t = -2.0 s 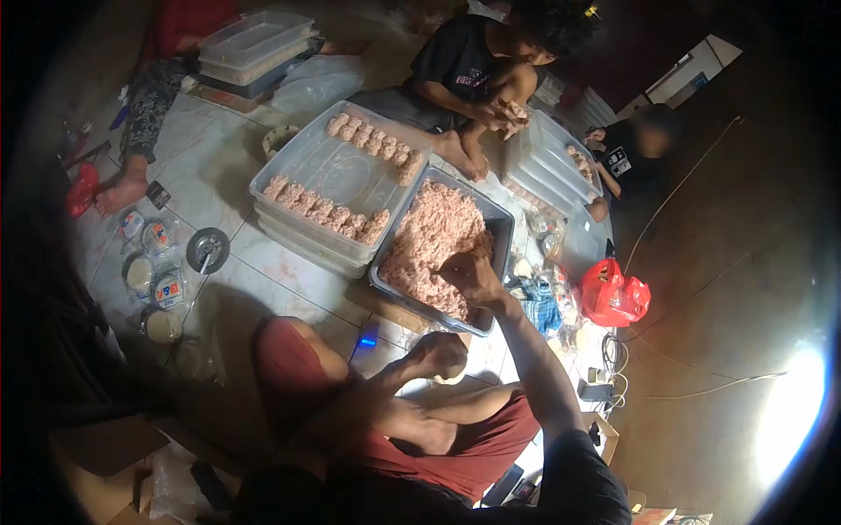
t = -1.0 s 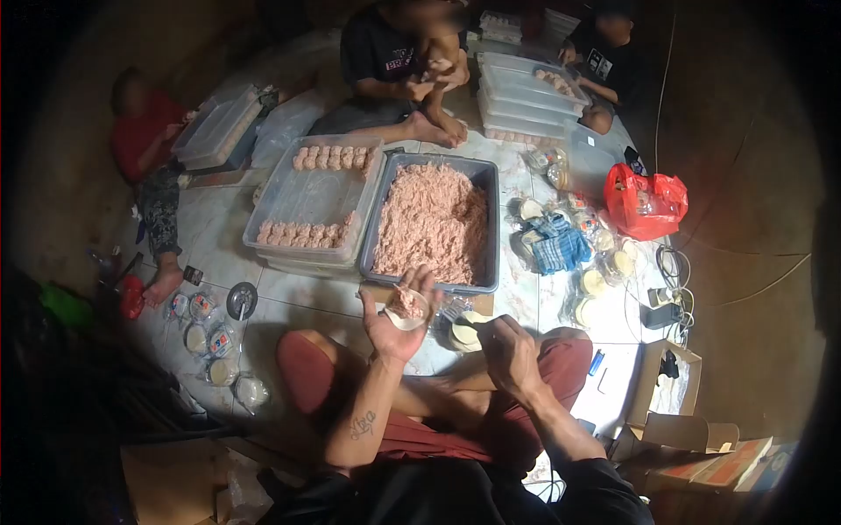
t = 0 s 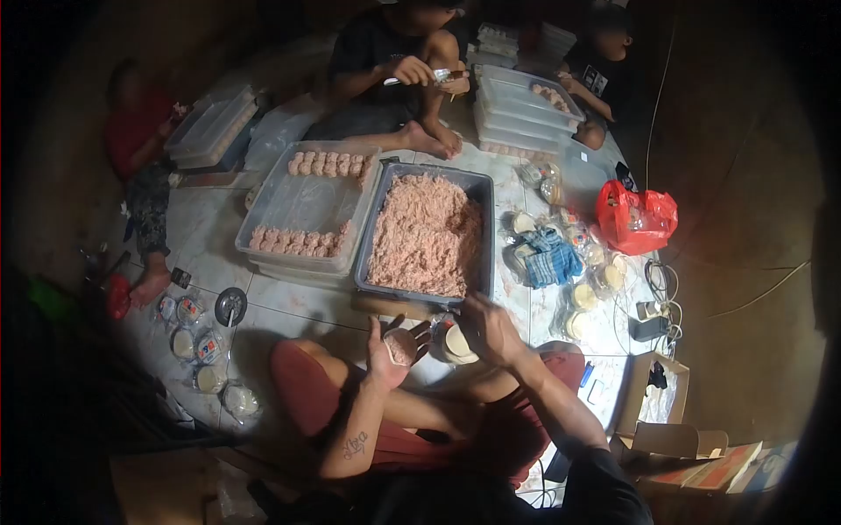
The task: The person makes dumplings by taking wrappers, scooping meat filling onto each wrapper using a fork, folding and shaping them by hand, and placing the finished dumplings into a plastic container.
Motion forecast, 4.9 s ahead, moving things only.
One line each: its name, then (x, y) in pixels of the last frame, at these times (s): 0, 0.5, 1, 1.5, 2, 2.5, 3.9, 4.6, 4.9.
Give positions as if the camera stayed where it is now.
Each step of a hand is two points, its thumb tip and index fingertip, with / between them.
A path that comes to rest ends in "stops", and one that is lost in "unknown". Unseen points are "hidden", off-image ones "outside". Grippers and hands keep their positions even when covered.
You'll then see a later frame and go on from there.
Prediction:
metal fork: (452, 308) (396, 265) (379, 318) (381, 274) (392, 272) (425, 347) (565, 397) (456, 320) (422, 323)
dumpling wrapper with meat filling: (399, 348) (412, 345) (377, 333) (378, 337) (387, 330) (389, 329) (416, 359) (434, 359) hidden
left hand: (370, 315)/(413, 316) (385, 318)/(416, 327) (343, 328)/(360, 314) (341, 325)/(361, 314) (349, 312)/(384, 306) (341, 312)/(391, 297) (410, 322)/(441, 342) (453, 369)/(453, 364) (429, 342)/(427, 341)
right hand: (460, 320)/(453, 311) (411, 263)/(411, 262) (390, 301)/(392, 294) (397, 277)/(400, 279) (413, 268)/(416, 268) (438, 348)/(432, 344) (564, 410)/(564, 413) (477, 347)/(479, 345) (539, 486)/(523, 489)

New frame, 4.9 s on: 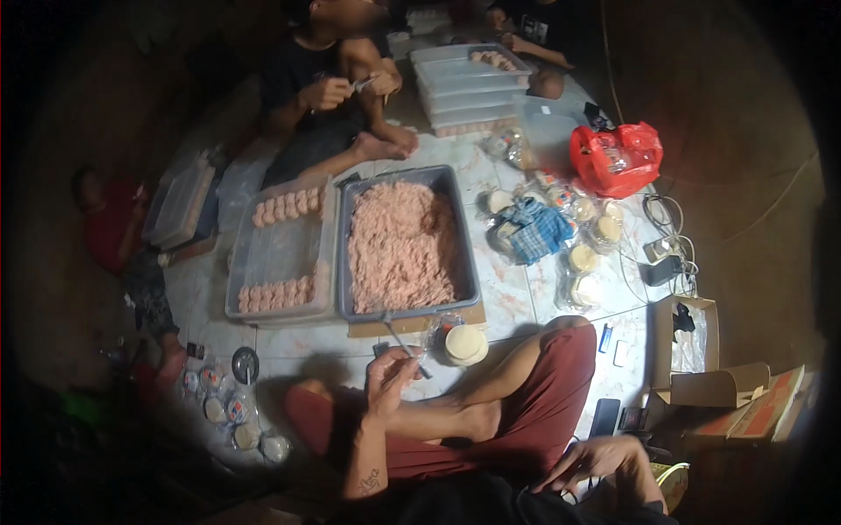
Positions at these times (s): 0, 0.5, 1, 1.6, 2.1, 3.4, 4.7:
metal fork: (405, 345) (393, 342) (373, 313) (436, 305) (440, 309) (479, 332) (390, 312)
left hand: (416, 363)/(414, 362) (403, 357)/(402, 356) (396, 344)/(397, 346) (440, 340)/(441, 342) (438, 335)/(442, 332) (465, 378)/(475, 369) (391, 336)/(432, 342)
right hand: (558, 484)/(543, 489) (536, 431)/(608, 361) (633, 400)/(637, 366) outside (586, 434)/(598, 413) (482, 346)/(481, 344) (412, 318)/(406, 312)

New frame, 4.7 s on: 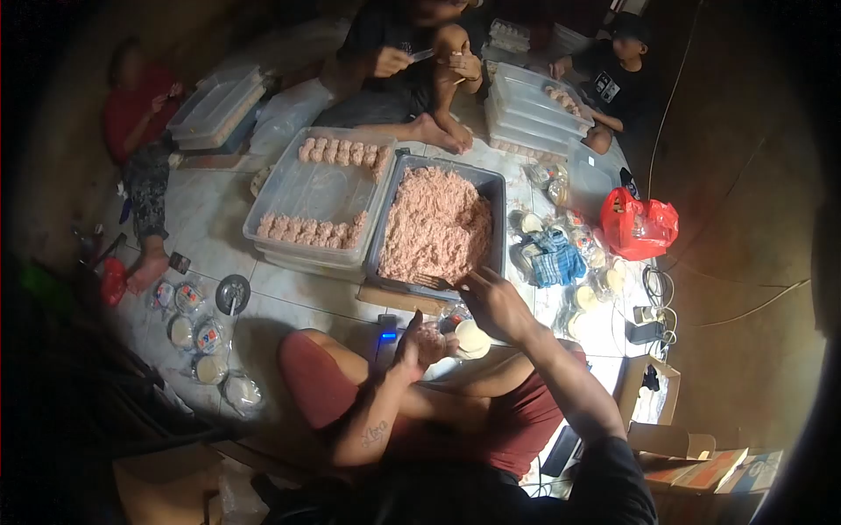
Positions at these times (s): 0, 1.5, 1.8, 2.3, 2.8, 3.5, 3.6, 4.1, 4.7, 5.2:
metal fork: (444, 283) (497, 334) (496, 322) (493, 316) (474, 332) (472, 339) (489, 338) (477, 346) (480, 346) (470, 339)
dumpling wrapper with meat filling: (432, 344) (436, 335) (434, 341) (443, 336) (452, 325) (456, 337) (444, 324) (452, 324) stops
left hand: (415, 309)/(450, 326) (417, 295)/(456, 308) (422, 300)/(450, 307) (463, 346)/(460, 328) (484, 341)/(465, 312) (483, 352)/(466, 334) (479, 345)/(457, 324) (485, 344)/(468, 323) (482, 346)/(468, 332) (489, 341)/(464, 322)
right hand: (465, 295)/(458, 288) (501, 349)/(496, 328) (483, 343)/(485, 332) (497, 320)/(489, 320) (497, 351)/(491, 341) (487, 356)/(480, 352) (494, 354)/(489, 351) (485, 360)/(479, 355) (486, 365)/(480, 359) (477, 363)/(473, 357)

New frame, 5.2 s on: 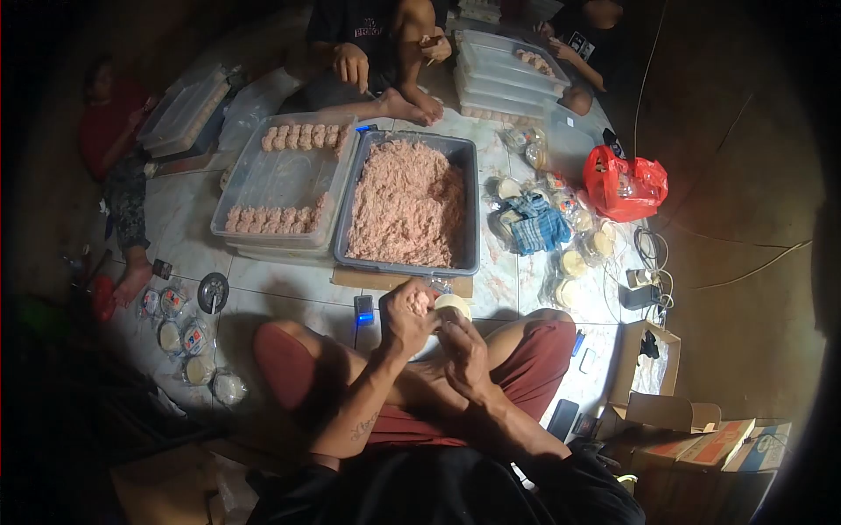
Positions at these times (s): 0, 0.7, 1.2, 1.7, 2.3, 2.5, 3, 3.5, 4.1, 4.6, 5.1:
metal fork: (440, 315) (443, 289) (443, 306) (421, 322) (438, 302) (434, 307) (455, 308) (532, 310) (539, 308) (539, 309) (492, 295)
dumpling wrapper with meat filling: (420, 303) (406, 309) (401, 303) (404, 307) (398, 300) (406, 300) (405, 301) (307, 207) hidden hidden (327, 189)
left hand: (459, 316)/(430, 298) (424, 316)/(406, 299) (428, 312)/(409, 305) (422, 320)/(409, 303) (417, 308)/(408, 297) (422, 307)/(413, 296) (418, 309)/(405, 295) (332, 218)/(314, 208) (359, 146)/(328, 164) (394, 161)/(372, 134) (342, 264)/(430, 252)
right hand: (449, 340)/(445, 334) (455, 302)/(454, 297) (449, 316)/(450, 315) (442, 324)/(438, 319) (450, 314)/(453, 314) (448, 317)/(452, 317) (459, 320)/(458, 319) (528, 312)/(529, 317) (540, 310)/(542, 314) (539, 317)/(538, 317) (503, 312)/(504, 310)

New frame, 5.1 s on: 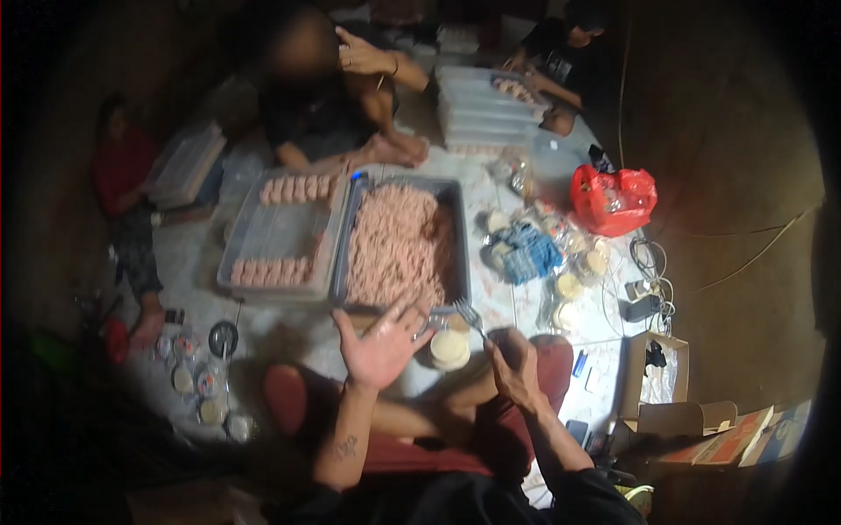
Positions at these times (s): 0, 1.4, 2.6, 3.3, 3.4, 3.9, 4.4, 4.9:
metal fork: (478, 328) (453, 290) (419, 378) (361, 276) (366, 289) (369, 278) (367, 282) (352, 284)
dumpling wrapper with meat filling: hidden (443, 348) (398, 392) (433, 347) (435, 348) (433, 352) (404, 336) (399, 333)
left hand: (334, 311)/(416, 293) (441, 361)/(432, 343) (405, 404)/(404, 313) (440, 358)/(440, 354) (442, 358)/(442, 353) (445, 353)/(439, 347) (399, 325)/(376, 319) (396, 321)/(362, 307)
right hand: (490, 343)/(492, 341) (463, 291)/(458, 287) (429, 380)/(426, 376) (364, 273)/(365, 273) (367, 279)/(367, 278) (377, 270)/(376, 268) (376, 267)/(377, 266) (359, 275)/(365, 275)

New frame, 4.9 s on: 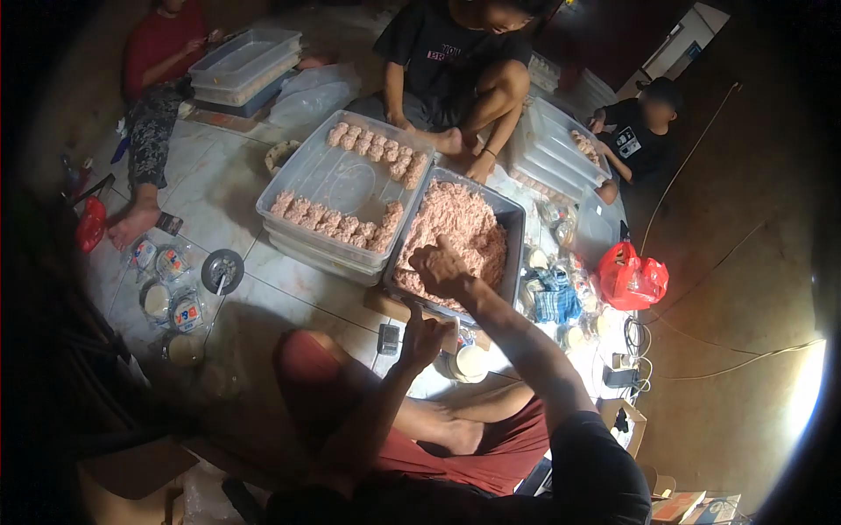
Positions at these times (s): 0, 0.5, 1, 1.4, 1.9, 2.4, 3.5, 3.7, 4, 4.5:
metal fork: (410, 270) (449, 267) (512, 323) (490, 331) (478, 354) (467, 361) (486, 311) (491, 338) (488, 351) (478, 356)
dumpling wrapper with meat filling: (445, 336) (447, 345) (466, 335) (488, 322) (423, 330) (443, 351) (435, 349) (443, 353) (447, 362) (450, 365)
left hand: (449, 324)/(411, 297) (450, 335)/(418, 302) (461, 328)/(468, 314) (428, 299)/(485, 290) (384, 302)/(440, 289) (401, 312)/(464, 321) (409, 305)/(459, 327) (419, 304)/(469, 330) (429, 310)/(475, 345) (432, 316)/(475, 348)
right hand: (423, 264)/(427, 266) (461, 269)/(462, 270) (519, 327)/(522, 324) (496, 354)/(498, 335) (499, 377)/(495, 366) (486, 377)/(471, 363) (497, 318)/(489, 314) (502, 351)/(491, 344) (505, 365)/(493, 354) (495, 372)/(488, 360)

